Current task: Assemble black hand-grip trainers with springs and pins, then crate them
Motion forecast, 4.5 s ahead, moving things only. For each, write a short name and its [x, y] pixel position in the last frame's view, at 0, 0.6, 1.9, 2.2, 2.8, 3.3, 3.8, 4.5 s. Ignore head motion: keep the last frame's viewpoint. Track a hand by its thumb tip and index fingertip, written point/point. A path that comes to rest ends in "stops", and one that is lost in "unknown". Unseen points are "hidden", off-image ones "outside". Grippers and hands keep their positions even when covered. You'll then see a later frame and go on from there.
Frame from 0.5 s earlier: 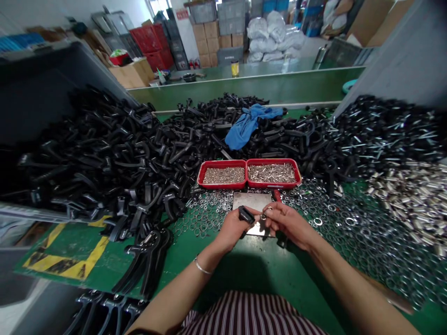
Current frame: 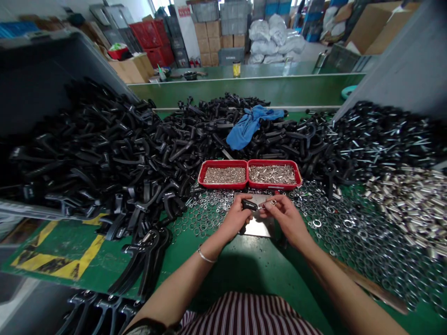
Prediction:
black grip handle with spring slot: [249, 206] [245, 224] [249, 212] [253, 220] [250, 214] [249, 218] [248, 220] [248, 224]
steel spring with silver sleeve: [268, 203] [274, 215] [244, 200] [254, 213] [244, 196] [242, 194] [241, 198] [243, 201]
left hand: [252, 214]/[251, 198] [249, 202]/[249, 209] [253, 202]/[255, 204] [261, 213]/[262, 214] [251, 196]/[253, 203] [252, 194]/[253, 202] [250, 198]/[252, 206] [252, 204]/[254, 213]
right hand: [267, 204]/[270, 202] [279, 213]/[278, 213] [259, 213]/[257, 210] [261, 216]/[259, 221] [368, 173]/[376, 169] [367, 170]/[365, 167] [358, 181]/[353, 176] [339, 162]/[339, 164]

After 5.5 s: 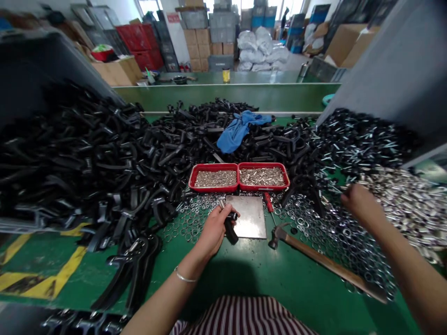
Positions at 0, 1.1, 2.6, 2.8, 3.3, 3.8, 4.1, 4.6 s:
wooden-handled claw hammer: [321, 260] [321, 260] [321, 260] [321, 260] [318, 252] [309, 242] [304, 239] [296, 228]
black grip handle with spring slot: [230, 228] [239, 223] [250, 225] [244, 218] stops
steel spring with silver sleeve: [223, 204] [234, 202] [252, 212] stops
left hand: [231, 204]/[234, 212] [243, 204]/[244, 208] [251, 216]/[248, 216] [256, 195]/[255, 196] [252, 173]/[253, 173] [240, 210]/[240, 213] [239, 209]/[240, 211] [249, 226]/[244, 204]
right hand: [341, 194]/[341, 192] [252, 219]/[252, 219] [254, 230]/[253, 232] [281, 240]/[274, 239] [303, 250]/[295, 237] [294, 231]/[294, 228] [286, 228]/[283, 218] [281, 229]/[273, 207]

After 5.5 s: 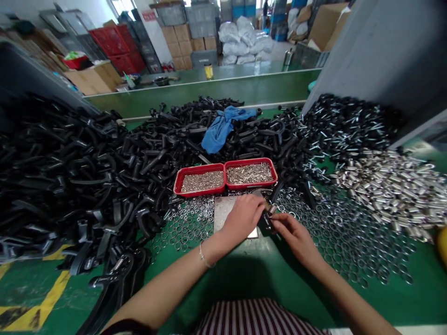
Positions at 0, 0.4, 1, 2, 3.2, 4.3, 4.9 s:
black grip handle with spring slot: [266, 221] [275, 225] [254, 216] [239, 244] [233, 231] stops
black hooked grip handle: hidden [283, 186] [218, 211] [220, 221] stops
left hand: [265, 207]/[266, 202] [282, 186]/[281, 180] [225, 211]/[228, 201] [229, 217]/[230, 227] [235, 216]/[229, 212] [234, 171]/[235, 173] [223, 212]/[222, 214]
right hand: [274, 223]/[272, 220] [285, 218]/[281, 211] [268, 215]/[265, 207] [235, 216]/[241, 223] [245, 182]/[247, 183] [246, 163]/[246, 165] [240, 204]/[243, 207]

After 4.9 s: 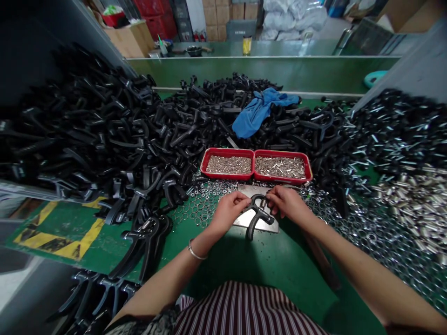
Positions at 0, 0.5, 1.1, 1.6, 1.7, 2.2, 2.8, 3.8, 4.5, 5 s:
wooden-handled claw hammer: [310, 240] [309, 243] [323, 242] [336, 238] [310, 231] stops
small red screwdriver: hidden hidden hidden [287, 198] [287, 198] [291, 187] [271, 188] [281, 194] [280, 199] [280, 199]
black grip handle with spring slot: [256, 219] [255, 218] [263, 218] [247, 213] stops
black hooked grip handle: [251, 204] [254, 202] [256, 202] [262, 216] stops
left hand: [250, 200]/[249, 202] [256, 204]/[253, 207] [262, 225]/[261, 208] [249, 210]/[247, 193] [249, 212]/[249, 199] [253, 214]/[251, 200] [253, 214]/[249, 200] [251, 205]/[248, 195] [221, 163]/[221, 164] [244, 185]/[242, 188]
right hand: [267, 195]/[269, 199] [280, 203]/[287, 201] [294, 218]/[293, 217] [330, 204]/[328, 211] [329, 201]/[330, 205] [288, 194]/[292, 191] [270, 189]/[273, 190] [283, 195]/[287, 200] [237, 168]/[239, 168] [236, 164]/[236, 165]

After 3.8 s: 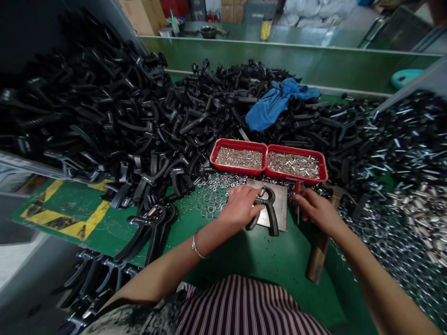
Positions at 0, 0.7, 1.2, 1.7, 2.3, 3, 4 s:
wooden-handled claw hammer: [324, 235] [324, 235] [324, 235] [324, 235] [324, 235] [324, 235] [333, 237]
small red screwdriver: [298, 193] [307, 201] stops
left hand: [262, 201]/[260, 191] [233, 155]/[232, 156] [257, 180]/[254, 183] [265, 201]/[260, 202] [263, 205]/[264, 202] [255, 199]/[256, 196] [263, 205]/[264, 203]
right hand: [297, 194]/[300, 199] [249, 162]/[250, 162] [248, 157]/[248, 158] [278, 190]/[280, 191] [270, 202]/[271, 206] [265, 202]/[266, 202] [324, 214]/[341, 200]

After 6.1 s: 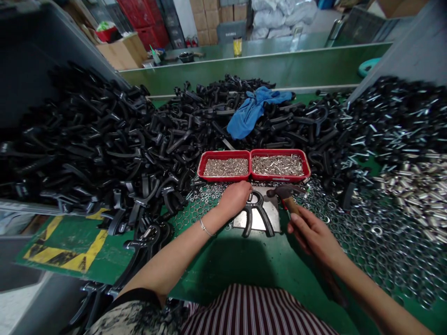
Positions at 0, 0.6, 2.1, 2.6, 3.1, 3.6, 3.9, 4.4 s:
wooden-handled claw hammer: [309, 236] [307, 218] [310, 239] [312, 246] [318, 251] stops
black grip handle with spring slot: [249, 215] [249, 217] [126, 262] [132, 262] [132, 262] [132, 262] [132, 262] hidden
black hooked grip handle: [265, 215] [263, 216] [139, 265] [143, 266] [143, 266] [143, 266] hidden hidden
second black slotted grip handle: hidden hidden hidden [134, 206] [219, 253] [208, 200] [206, 195] hidden
left hand: [250, 191]/[251, 193] [254, 215]/[255, 208] [144, 222]/[136, 227] [146, 201]/[143, 204] [209, 257]/[219, 233] [217, 205]/[213, 200] [207, 199]/[209, 193] [210, 200]/[209, 198]
right hand: [293, 217]/[286, 207] [285, 200]/[276, 188] [299, 235]/[307, 235] [301, 234]/[309, 239] [241, 269]/[231, 245] [250, 257]/[243, 242] [254, 270]/[245, 265] [344, 228]/[333, 220]

